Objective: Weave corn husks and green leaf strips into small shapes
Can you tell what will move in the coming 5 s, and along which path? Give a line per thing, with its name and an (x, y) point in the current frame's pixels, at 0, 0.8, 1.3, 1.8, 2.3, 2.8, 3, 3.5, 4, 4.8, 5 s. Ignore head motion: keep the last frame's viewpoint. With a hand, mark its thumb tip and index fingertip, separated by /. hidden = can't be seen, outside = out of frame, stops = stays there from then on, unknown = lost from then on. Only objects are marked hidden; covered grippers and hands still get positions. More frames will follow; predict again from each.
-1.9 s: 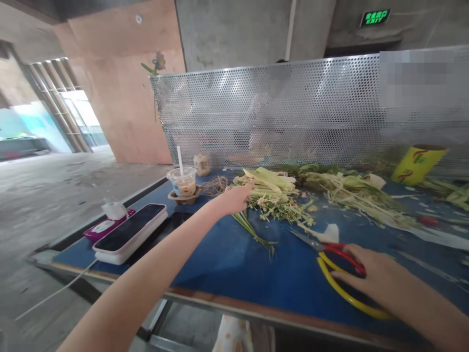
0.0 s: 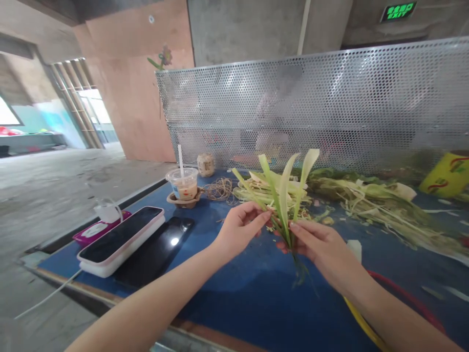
bunch of green leaf strips: (285, 221) (283, 232) (287, 233) (289, 227) (287, 229) (276, 229) (286, 242) (288, 232) (284, 235) (284, 238) (285, 238)
left hand: (270, 215)/(267, 221) (288, 252)/(279, 235) (298, 248)/(286, 239) (294, 239)/(290, 240) (285, 229)/(285, 232) (279, 228)/(277, 239) (297, 250)/(294, 255) (289, 238)/(288, 233) (285, 235)/(282, 233) (284, 243)/(281, 237) (286, 244)/(284, 237)
right hand: (285, 227)/(277, 227) (281, 234)/(293, 233) (283, 231)/(290, 225) (291, 217)/(297, 229) (291, 222)/(293, 222) (308, 235)/(289, 224) (290, 223)/(283, 221) (292, 223)/(297, 234) (288, 241)/(288, 239) (284, 235)/(293, 248) (282, 236)/(297, 251)

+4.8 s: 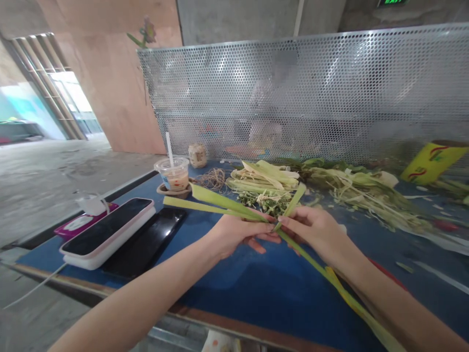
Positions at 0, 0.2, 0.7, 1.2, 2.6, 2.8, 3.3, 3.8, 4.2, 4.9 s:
left hand: (275, 229)/(272, 223) (276, 230)/(275, 224) (272, 234)/(275, 225) (275, 235)/(278, 227) (267, 230)/(271, 233) (265, 234)/(272, 235) (277, 241)/(277, 240) (280, 234)/(280, 236) (281, 234)/(278, 234) (275, 215)/(273, 233)
right hand: (275, 222)/(283, 233) (273, 223)/(287, 236) (278, 215)/(286, 209) (278, 218)/(282, 216) (295, 242)/(265, 226) (294, 238)/(267, 236) (278, 238)/(273, 231) (276, 229)/(287, 236) (277, 225)/(284, 234) (277, 224)/(285, 225)

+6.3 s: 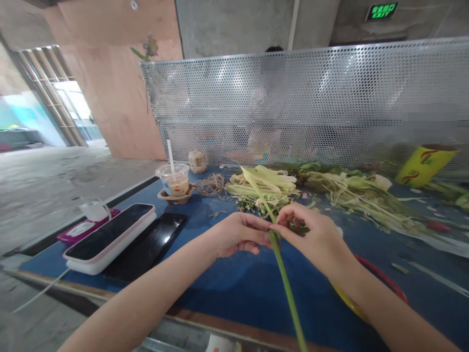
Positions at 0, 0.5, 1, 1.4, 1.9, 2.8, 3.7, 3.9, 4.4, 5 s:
bunch of green leaf strips: (273, 233) (271, 224) (270, 224) (272, 229) (275, 238) (274, 250) (271, 253) (273, 255) (271, 255) (273, 247)
left hand: (272, 243)/(276, 235) (271, 224)/(271, 233) (268, 218)/(275, 230) (274, 237)/(277, 236) (278, 250)/(279, 242) (272, 251)/(272, 246) (267, 258)/(271, 252) (263, 258)/(275, 250) (262, 257)/(274, 250) (265, 250)/(271, 251)
right hand: (276, 227)/(278, 227) (274, 226)/(275, 228) (275, 222)/(274, 224) (275, 223)/(268, 219) (275, 232)/(272, 230) (295, 252)/(276, 256) (276, 265)/(267, 269) (285, 263)/(272, 271) (281, 282)/(271, 289) (274, 274)/(263, 280)

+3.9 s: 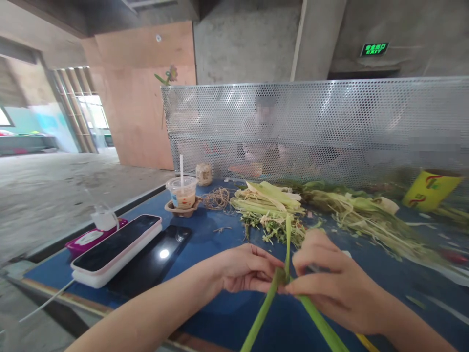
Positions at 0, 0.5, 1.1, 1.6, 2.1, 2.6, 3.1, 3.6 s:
bunch of green leaf strips: (282, 277) (280, 276) (282, 269) (285, 258) (284, 263) (286, 266) (290, 275) (285, 272)
left hand: (272, 279)/(283, 271) (270, 278)/(283, 271) (274, 271)/(279, 272) (287, 279)/(284, 275) (290, 277)/(287, 277) (292, 270)/(287, 279) (293, 279)/(287, 288) (291, 280)/(287, 286)
right hand: (295, 286)/(283, 295) (292, 307)/(282, 314) (284, 298)/(272, 304) (281, 258)/(275, 254) (276, 257)/(284, 238) (279, 255)/(276, 235) (324, 228)/(325, 202) (305, 275)/(281, 271)

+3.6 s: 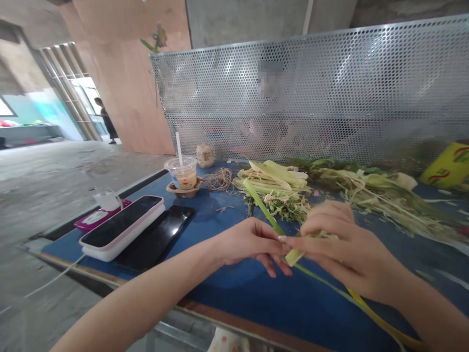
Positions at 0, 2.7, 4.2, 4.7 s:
bunch of green leaf strips: (287, 248) (289, 238) (326, 199) (295, 224)
left hand: (293, 256)/(289, 262) (284, 254)/(291, 252) (274, 285)/(267, 242) (292, 249)/(297, 266)
right hand: (309, 252)/(283, 248) (294, 253)/(288, 227) (320, 202)/(315, 202) (293, 226)/(295, 226)

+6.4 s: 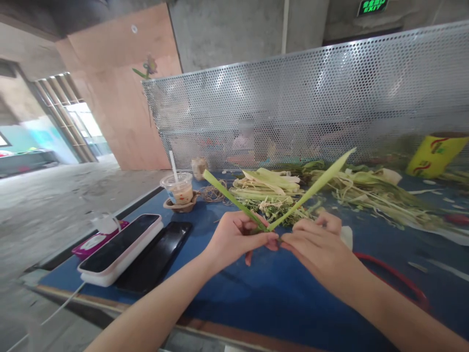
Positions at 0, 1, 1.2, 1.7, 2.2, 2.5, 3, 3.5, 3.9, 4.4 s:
bunch of green leaf strips: (269, 230) (264, 227) (261, 221) (261, 219) (262, 218) (260, 215) (270, 215) (268, 220) (272, 220) (272, 215)
left hand: (277, 238)/(267, 234) (273, 236)/(274, 251) (274, 240)/(272, 249) (264, 218)/(271, 234) (262, 213)/(266, 197) (255, 207)/(265, 205) (269, 231)/(268, 206) (275, 227)/(273, 226) (277, 228)/(273, 234) (269, 217)/(273, 212)
right hand: (284, 243)/(280, 248) (252, 224)/(256, 229) (251, 217)/(261, 230) (272, 192)/(276, 196) (258, 226)/(257, 222) (261, 222)/(264, 230) (268, 216)/(270, 219) (269, 214)/(269, 217) (272, 210)/(276, 215) (280, 203)/(279, 216)

